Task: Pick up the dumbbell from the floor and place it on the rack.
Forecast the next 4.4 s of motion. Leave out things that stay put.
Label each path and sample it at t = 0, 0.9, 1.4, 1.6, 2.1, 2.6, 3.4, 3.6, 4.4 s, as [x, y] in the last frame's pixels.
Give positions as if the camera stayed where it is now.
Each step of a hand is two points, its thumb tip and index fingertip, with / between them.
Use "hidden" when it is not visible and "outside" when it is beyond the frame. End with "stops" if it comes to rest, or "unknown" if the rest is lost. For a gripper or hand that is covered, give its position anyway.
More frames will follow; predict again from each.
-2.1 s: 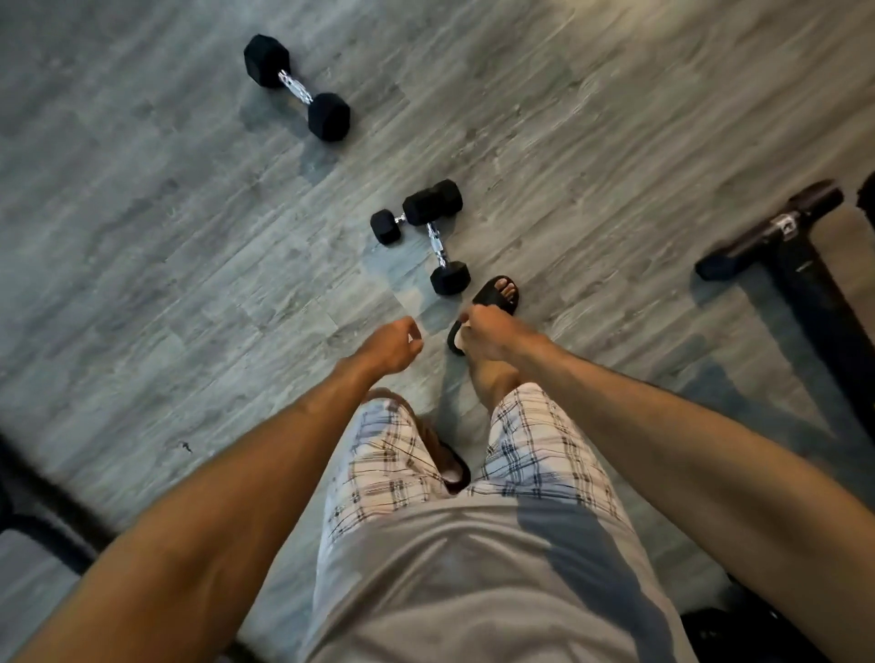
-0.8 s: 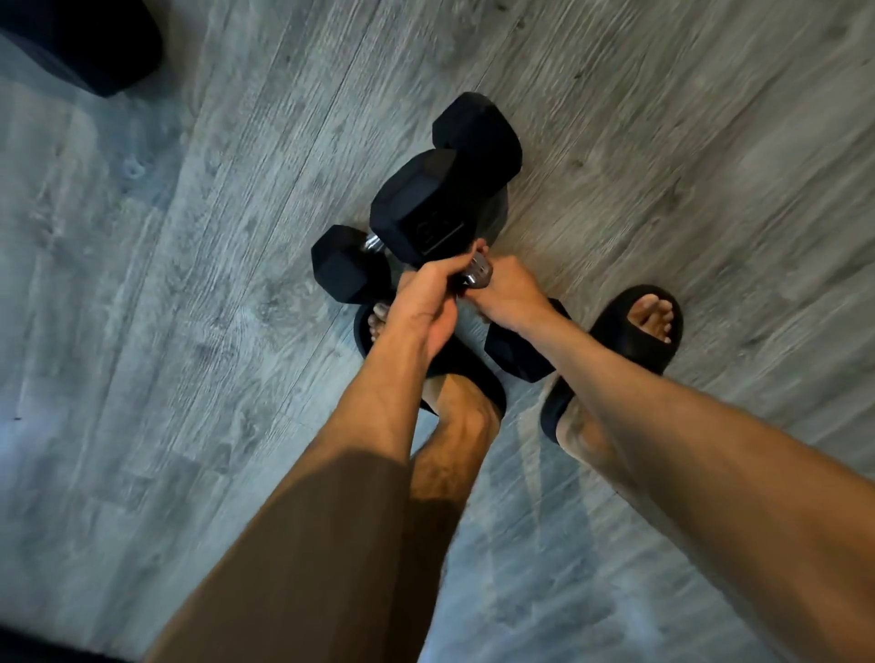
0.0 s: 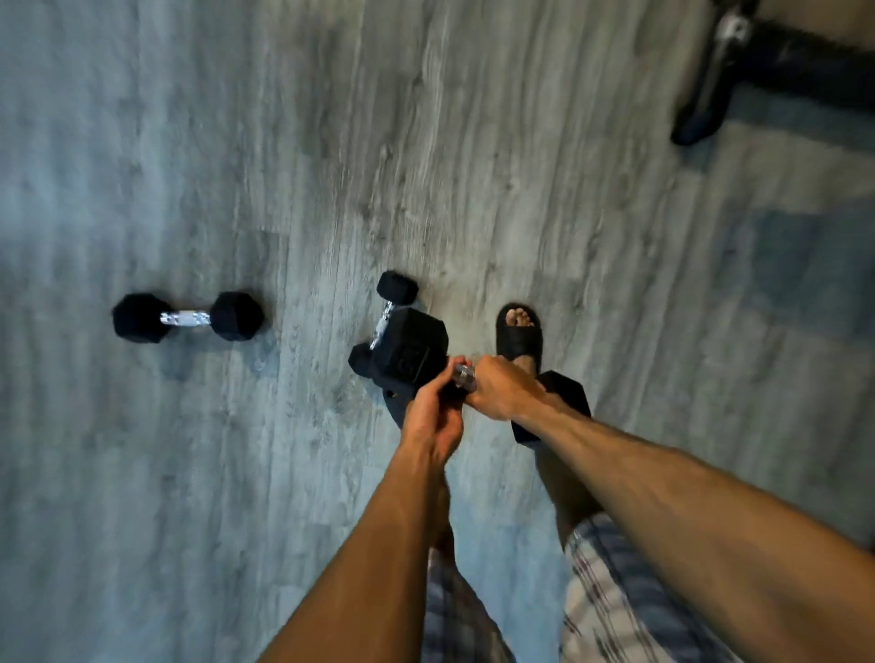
medium black hex dumbbell (15): [476, 380] [653, 661] outside outside outside outside outside outside outside
left hand: [458, 365]/[462, 359] [661, 639]/outside outside outside outside outside outside outside outside
right hand: [460, 391]/[472, 390] outside outside outside outside outside outside outside outside

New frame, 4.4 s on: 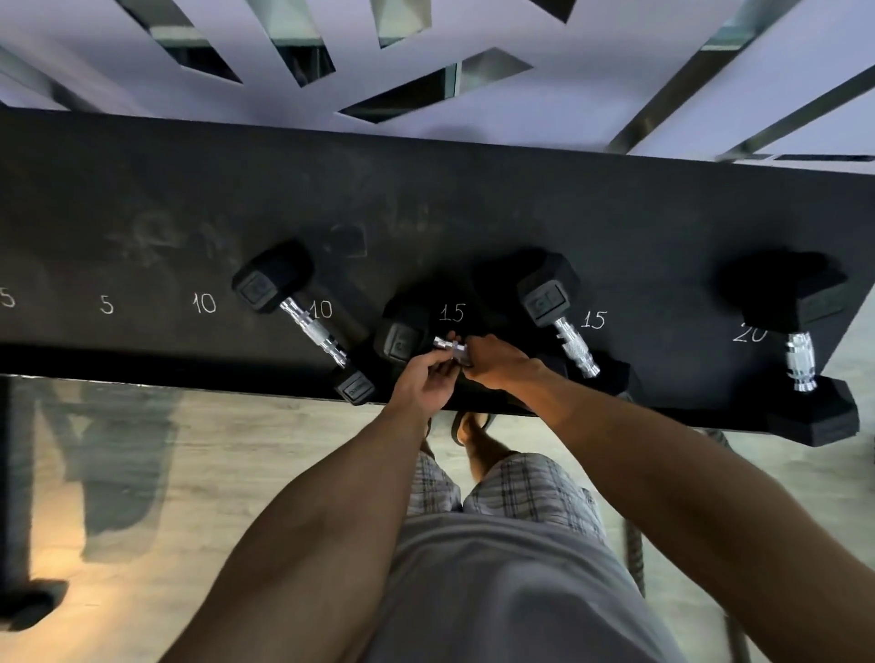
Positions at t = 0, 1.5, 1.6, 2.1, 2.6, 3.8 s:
left hand: [453, 355]/[455, 342] [454, 460]/[448, 456] [446, 487]/[442, 481] outside outside outside
right hand: [468, 366]/[470, 358] [482, 535]/[482, 536] [475, 579]/[476, 573] outside outside outside

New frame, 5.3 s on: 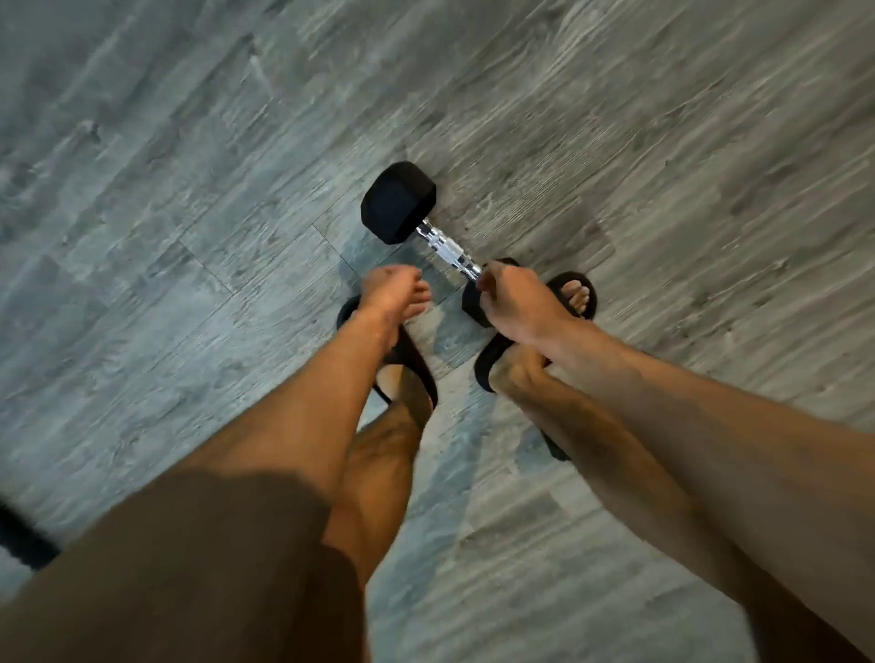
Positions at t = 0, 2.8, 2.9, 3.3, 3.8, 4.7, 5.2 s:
large black hex dumbbell (20): [446, 247] hidden outside outside outside outside outside

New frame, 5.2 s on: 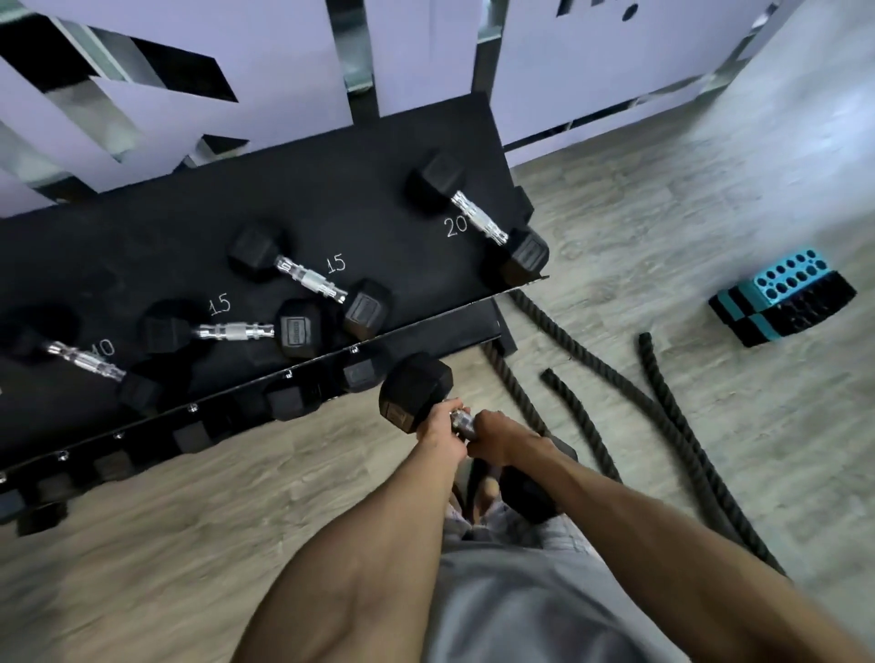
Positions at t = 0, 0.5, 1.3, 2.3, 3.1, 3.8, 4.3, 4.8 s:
large black hex dumbbell (20): [473, 432] [426, 275] [391, 229] [392, 241] hidden hidden hidden hidden
left hand: [464, 399]/[460, 399] [421, 265]/[418, 267] [382, 233]/[383, 227] [345, 319]/[347, 330] outside outside outside outside
right hand: [467, 442]/[476, 435] [423, 302]/[428, 303] [402, 256]/[404, 253] [370, 281]/[369, 282] outside outside outside outside

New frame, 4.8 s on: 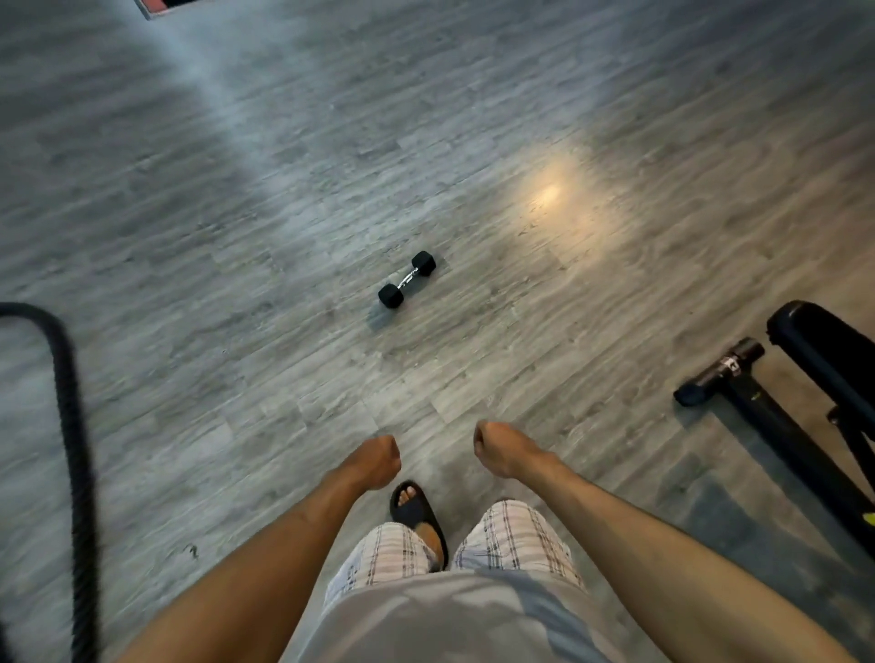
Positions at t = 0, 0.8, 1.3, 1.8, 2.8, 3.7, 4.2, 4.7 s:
small black hex dumbbell (10): [407, 279] [407, 279] [407, 279] [407, 279] [389, 255] [370, 335] [384, 484] outside
left hand: [393, 454]/[393, 459] [420, 231]/[420, 237] [401, 238]/[406, 242] [406, 280]/[408, 277] [380, 264]/[380, 258] [374, 356]/[371, 346] [397, 509]/[394, 505] outside
right hand: [482, 435]/[481, 440] [468, 231]/[471, 238] [432, 225]/[433, 230] [422, 268]/[413, 268] [396, 251]/[388, 256] [377, 322]/[369, 340] [378, 474]/[379, 490] outside

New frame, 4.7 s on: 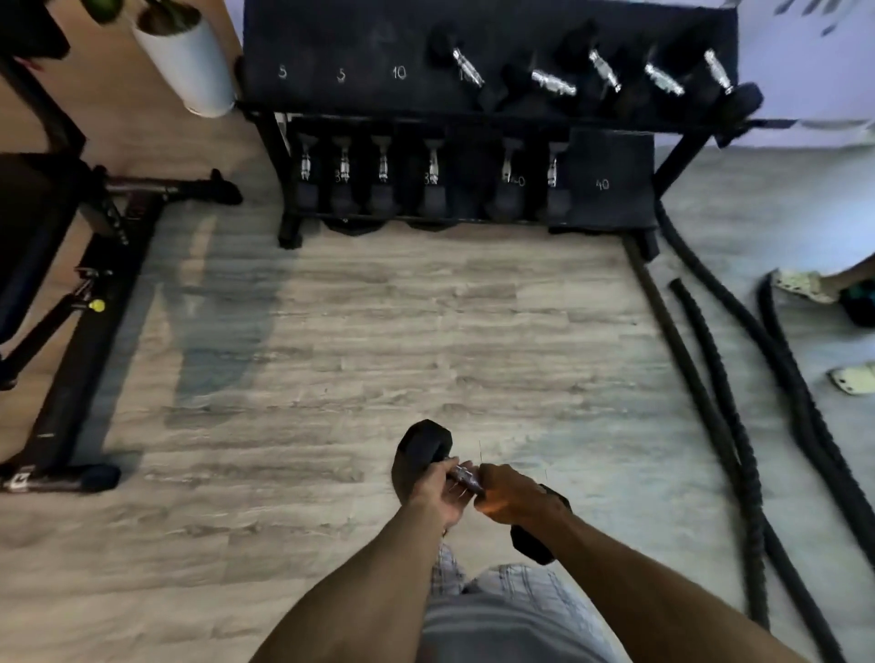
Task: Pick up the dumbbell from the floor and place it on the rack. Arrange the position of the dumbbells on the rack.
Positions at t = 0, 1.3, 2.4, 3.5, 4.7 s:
small black hex dumbbell (10): [476, 485] [411, 82] [396, 51] [400, 41] [401, 42]
left hand: [465, 463]/[471, 466] [401, 82]/[405, 81] [388, 52]/[397, 54] [410, 38]/[406, 37] [455, 40]/[456, 56]
right hand: [483, 502]/[479, 489] [413, 89]/[407, 95] [393, 65]/[399, 69] [395, 66]/[403, 70] [468, 46]/[471, 51]

